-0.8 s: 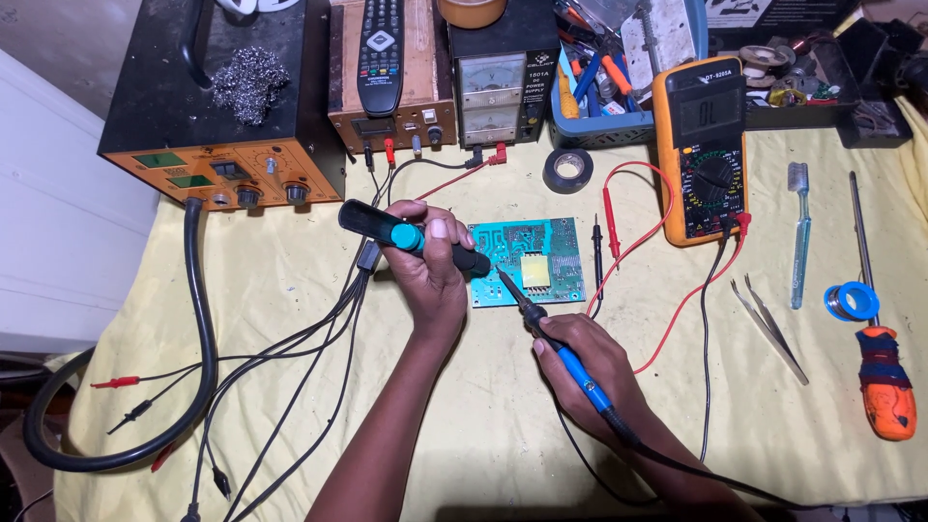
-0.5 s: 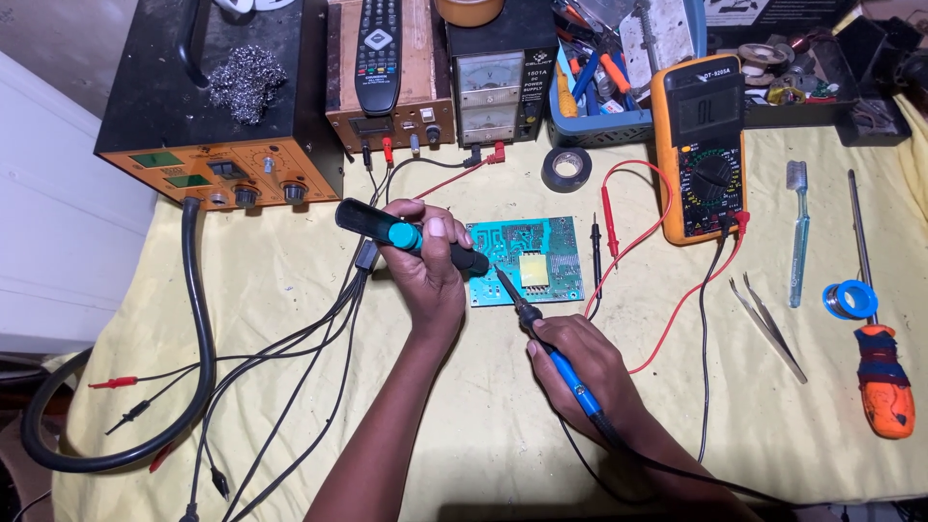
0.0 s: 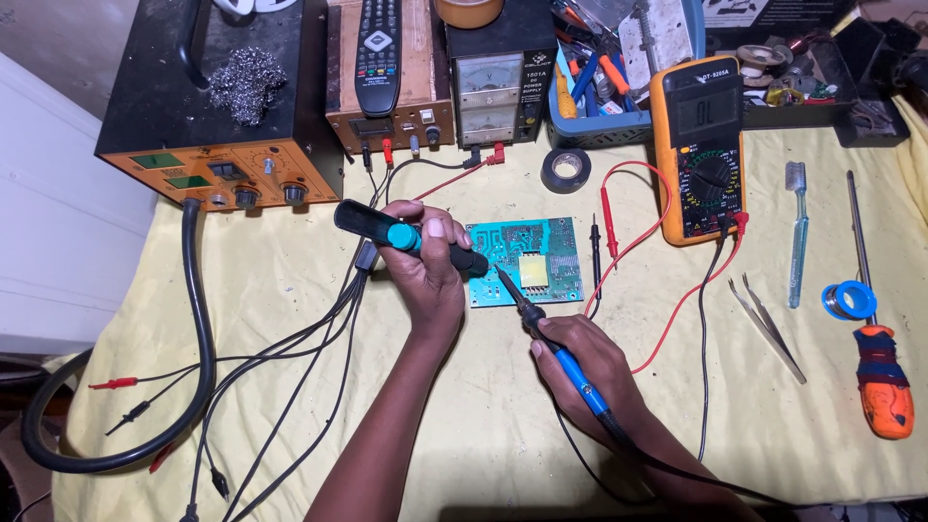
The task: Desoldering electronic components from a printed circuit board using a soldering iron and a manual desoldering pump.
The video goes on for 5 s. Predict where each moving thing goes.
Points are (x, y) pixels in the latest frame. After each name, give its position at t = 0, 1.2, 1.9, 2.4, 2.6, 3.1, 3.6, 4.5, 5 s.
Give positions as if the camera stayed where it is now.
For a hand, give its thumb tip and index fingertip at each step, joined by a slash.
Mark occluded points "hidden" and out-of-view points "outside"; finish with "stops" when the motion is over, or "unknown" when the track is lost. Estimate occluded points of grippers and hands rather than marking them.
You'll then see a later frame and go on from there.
blue and black soldering iron: (567, 362) (587, 342) (589, 340) (585, 340) (576, 350) (563, 364) (550, 369) (588, 338) (589, 338)
right hand: (535, 352)/(538, 333) (552, 328)/(555, 317) (557, 325)/(558, 309) (552, 327)/(555, 311) (545, 338)/(548, 321) (534, 350)/(537, 331) (523, 357)/(524, 337) (556, 327)/(557, 316) (557, 326)/(558, 314)

